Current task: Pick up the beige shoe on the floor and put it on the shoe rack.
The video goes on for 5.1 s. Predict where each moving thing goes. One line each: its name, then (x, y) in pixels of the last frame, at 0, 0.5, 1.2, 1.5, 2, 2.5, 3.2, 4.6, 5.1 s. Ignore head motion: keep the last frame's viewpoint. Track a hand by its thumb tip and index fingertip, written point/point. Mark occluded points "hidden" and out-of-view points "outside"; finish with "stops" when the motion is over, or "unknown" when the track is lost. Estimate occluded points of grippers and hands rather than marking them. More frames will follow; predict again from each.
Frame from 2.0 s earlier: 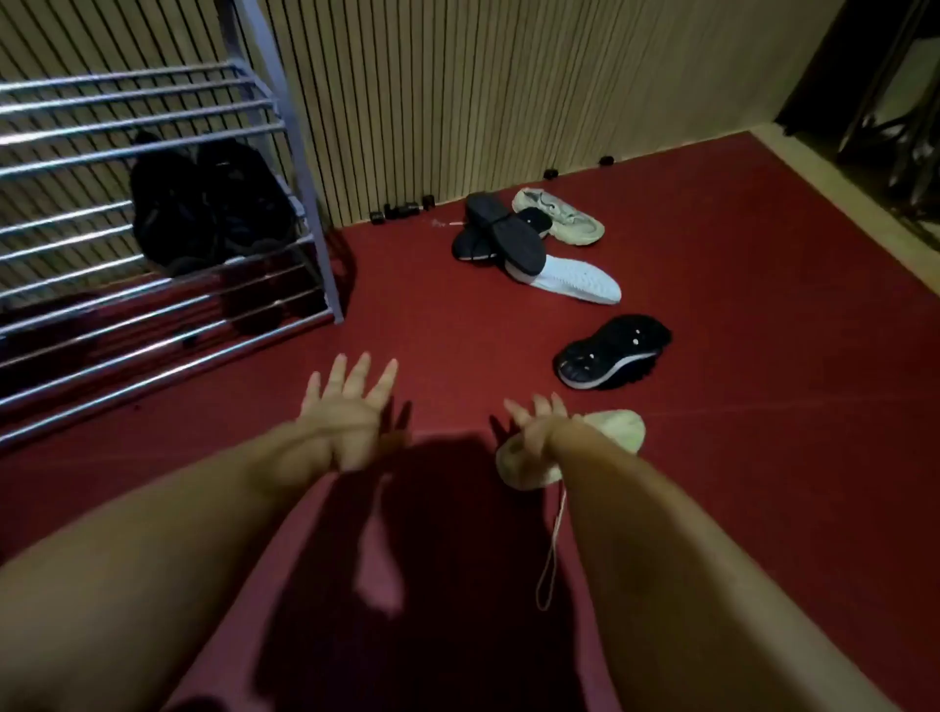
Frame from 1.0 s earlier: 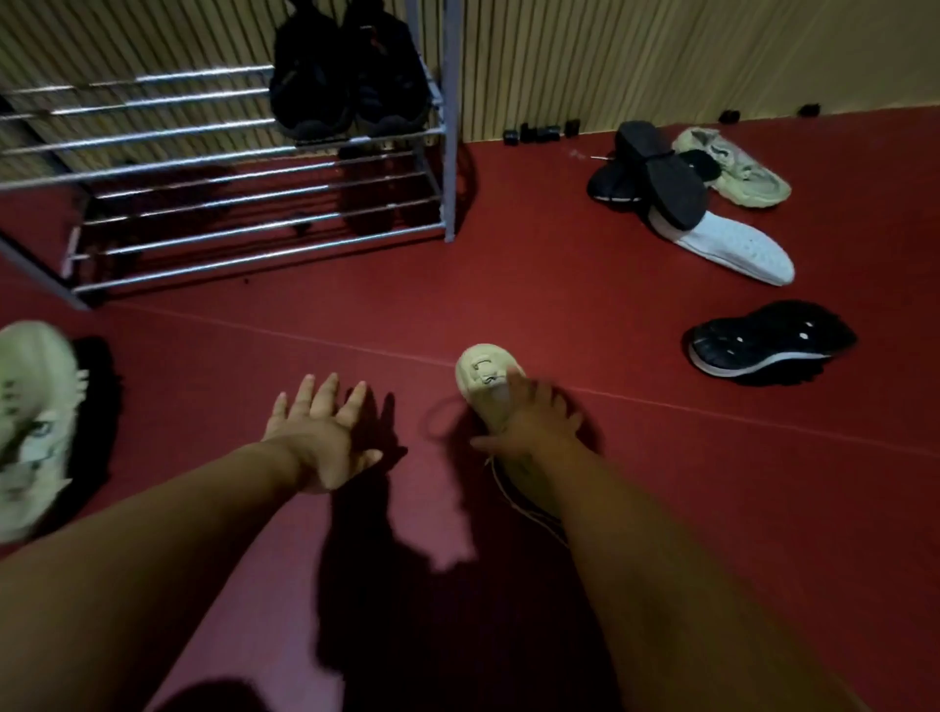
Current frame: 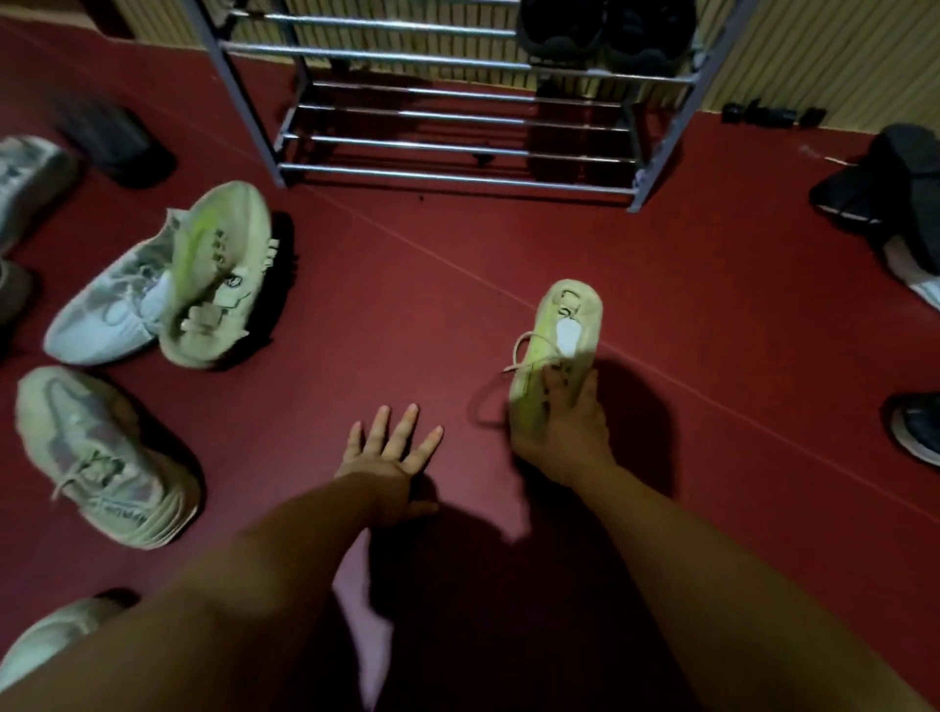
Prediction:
beige sneaker with lime stripe and loose lace: (555, 370) (489, 341) (480, 339) (488, 340) (488, 340) (497, 337) (510, 306) outside outside
beige sneaker with lime stripe: (217, 275) (217, 275) (238, 247) (377, 270) (524, 386) (595, 389) (621, 347) outside outside
left hand: (434, 504)/(438, 427) (282, 336)/(242, 252) (258, 300)/(211, 240) (358, 324)/(351, 242) (471, 381)/(532, 302) (529, 431)/(494, 334) (543, 370)/(500, 295) outside outside
right hand: (513, 409)/(552, 367) (470, 393)/(489, 343) (434, 389)/(464, 334) (486, 371)/(527, 297) (538, 462)/(576, 345) (547, 471)/(608, 407) (583, 403)/(625, 356) outside outside

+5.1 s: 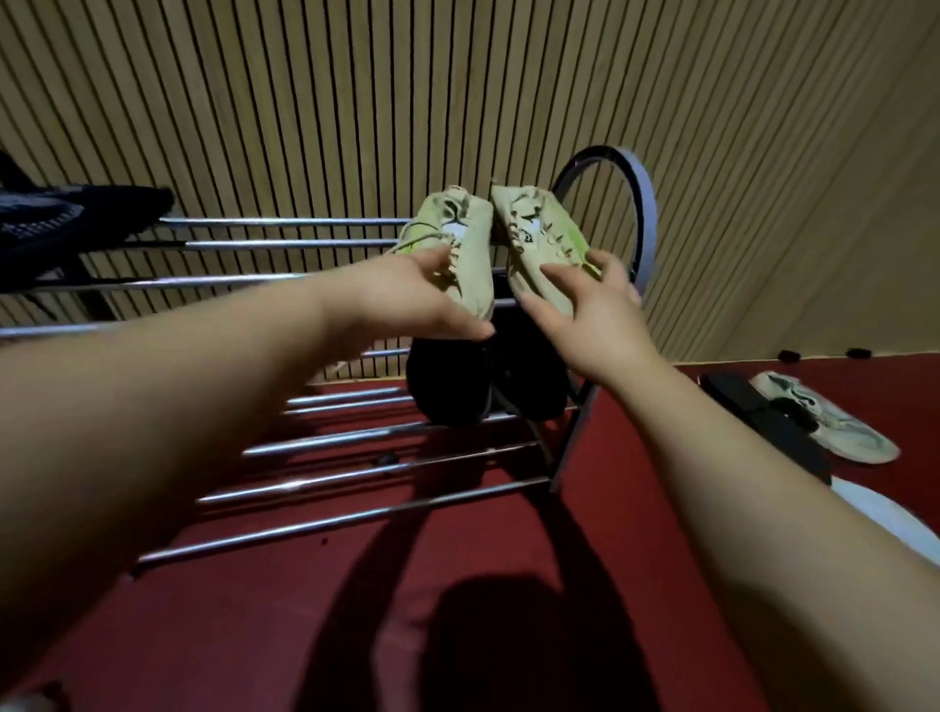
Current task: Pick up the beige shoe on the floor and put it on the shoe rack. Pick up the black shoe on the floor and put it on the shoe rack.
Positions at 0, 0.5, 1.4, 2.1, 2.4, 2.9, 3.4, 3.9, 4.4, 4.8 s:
beige sneaker with lime stripe and loose lace: (449, 252) (474, 248) (483, 251) stops
beige sneaker with lime stripe: (542, 247) (559, 243) (574, 252) stops
black sneaker with green stripes and green tag: outside outside outside outside outside (863, 693) (637, 678) (612, 603) (610, 601) (521, 606)
left hand: (489, 336)/(464, 246) (532, 308)/(525, 272) (547, 310)/(503, 230) (685, 628)/(635, 558) outside/(662, 604) outside/(657, 610) outside/(511, 622) outside/(454, 618) outside/(456, 619) outside/(378, 636)
right hand: (525, 290)/(542, 260) (573, 293)/(569, 264) (574, 339)/(605, 272) (809, 662)/(776, 584) (909, 702)/(843, 627) (735, 645)/(713, 544) (549, 616)/(551, 532) (583, 548)/(585, 523) outside/(677, 598) outside/(544, 600)

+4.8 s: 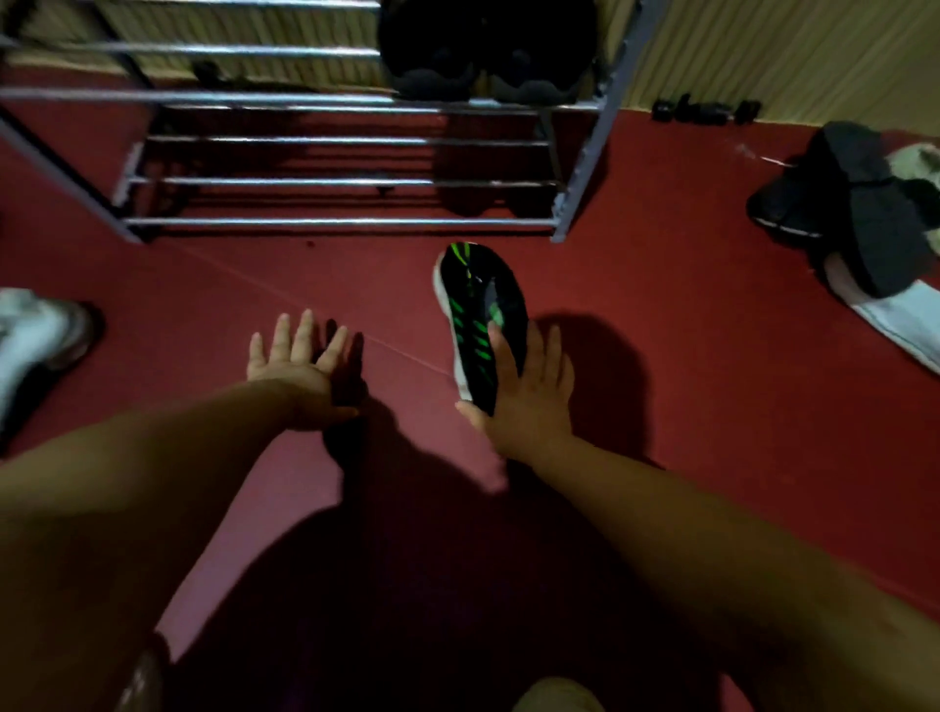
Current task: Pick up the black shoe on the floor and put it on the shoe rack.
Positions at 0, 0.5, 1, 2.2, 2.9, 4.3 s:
black sneaker with green stripes and green tag: (483, 329) (500, 308) (500, 308) (500, 308) (500, 308) (251, 311)
black sneaker with green stripes: hidden outside outside outside outside (294, 376)
left hand: (359, 408)/(341, 322) (244, 372)/(215, 276) outside outside (55, 322)/outside (139, 325)/(121, 304)
right hand: (451, 405)/(500, 322) (340, 363)/(330, 275) (26, 375)/outside outside (215, 361)/(226, 257) (171, 403)/(264, 324)

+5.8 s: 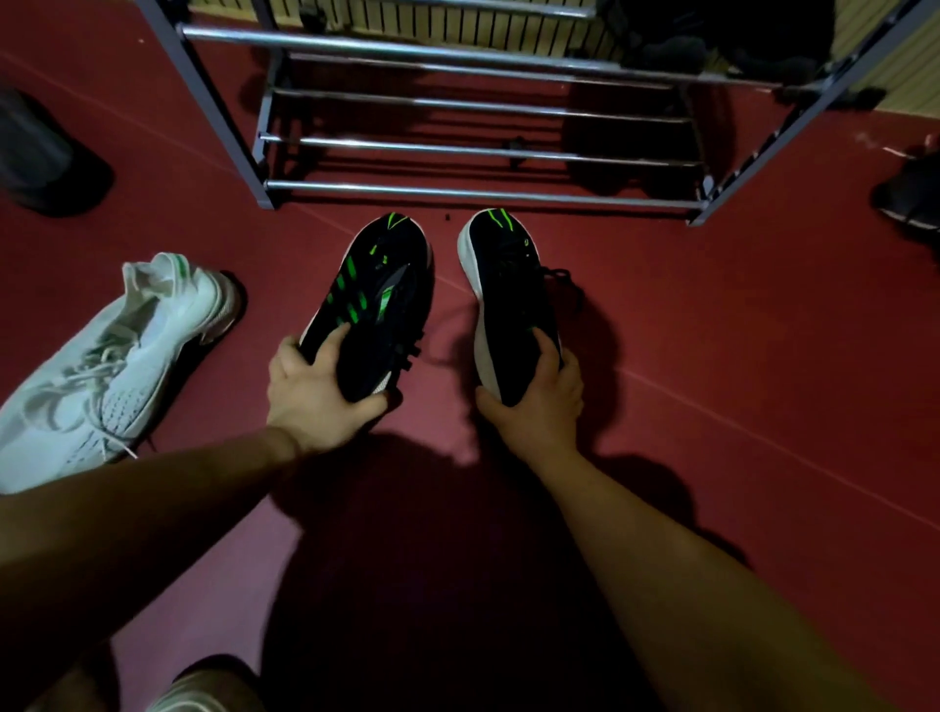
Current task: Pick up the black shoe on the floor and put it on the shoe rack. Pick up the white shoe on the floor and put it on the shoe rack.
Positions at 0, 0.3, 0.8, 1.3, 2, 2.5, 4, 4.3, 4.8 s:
black sneaker with green stripes and green tag: (369, 308) (364, 295) (357, 166) (352, 23) (395, 21) outside stops
black sneaker with green stripes: (510, 305) (513, 302) (532, 185) outside outside outside outside outside hidden
white knit sneaker with green heel trim: (110, 376) (110, 376) (110, 376) (110, 376) (110, 376) hidden (295, 382) (281, 409) hidden
left hand: (399, 392)/(342, 319) (388, 398)/(334, 317) (396, 311)/(318, 212) (410, 122)/(326, 43) (403, 135)/(358, 14) (376, 127)/(313, 10) (270, 327)/(237, 291) (425, 325)/(402, 251) (827, 307)/(800, 226)
right hand: (478, 389)/(538, 328) (484, 398)/(551, 336) (488, 315)/(562, 259) (487, 154)/(587, 66) (498, 112)/outside (470, 140)/(546, 37) (440, 375)/(461, 300) (523, 363)/(543, 280) (902, 354)/outside

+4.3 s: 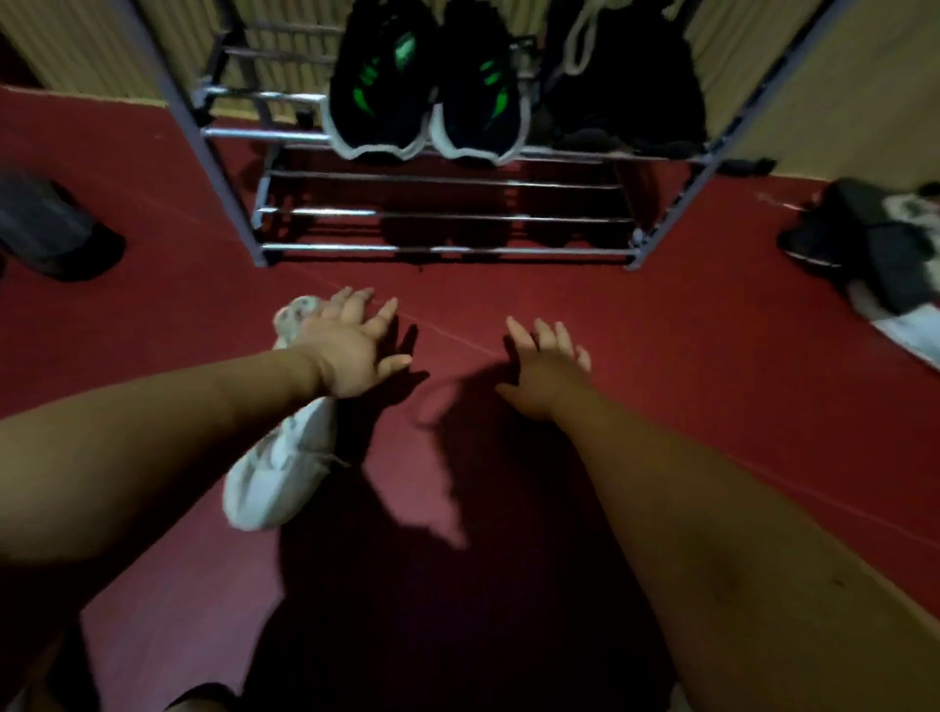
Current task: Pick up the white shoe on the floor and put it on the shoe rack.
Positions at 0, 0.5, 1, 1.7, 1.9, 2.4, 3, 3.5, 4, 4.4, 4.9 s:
white sneaker with white sole: (902, 323) (902, 323) (902, 323) (903, 341) (895, 347) (898, 436) (906, 420) (897, 426) stops
black sneaker with orange marks: (881, 242) (881, 242) (881, 242) (881, 242) (881, 242) (881, 242) (881, 242) (881, 242) (903, 237) outside outside
left hand: (412, 351)/(392, 292) (744, 325)/(717, 263) (835, 371)/(790, 307) (839, 389)/(787, 310) stops
right hand: (499, 385)/(512, 314) (813, 363)/(865, 307) (893, 370)/outside (914, 357)/outside (901, 362)/outside outside (859, 438)/outside (903, 335)/outside (871, 290)/(911, 260) outside (851, 311)/(867, 287)

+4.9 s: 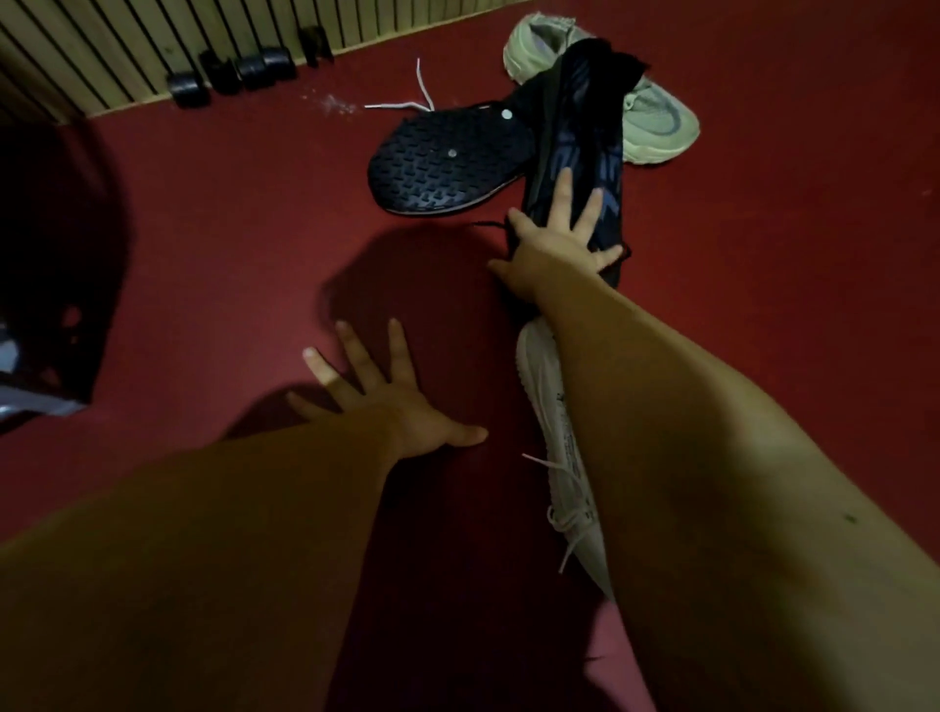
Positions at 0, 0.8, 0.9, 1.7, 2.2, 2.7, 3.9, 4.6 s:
white knit sneaker with black sole: (461, 153) (461, 153) (461, 153) (523, 163) (539, 174) (452, 268) (331, 530) outside
left hand: (489, 438)/(393, 318) (362, 308)/(304, 251) (361, 310)/(304, 253) (362, 307)/(301, 249) (362, 307)/(301, 249) (345, 305)/(301, 254) outside outside
right hand: (492, 264)/(503, 210) (416, 194)/(386, 93) (408, 192)/(380, 88) (434, 252)/(516, 165) (466, 253)/(537, 188) (394, 365)/(442, 315) (244, 652)/(362, 520) outside

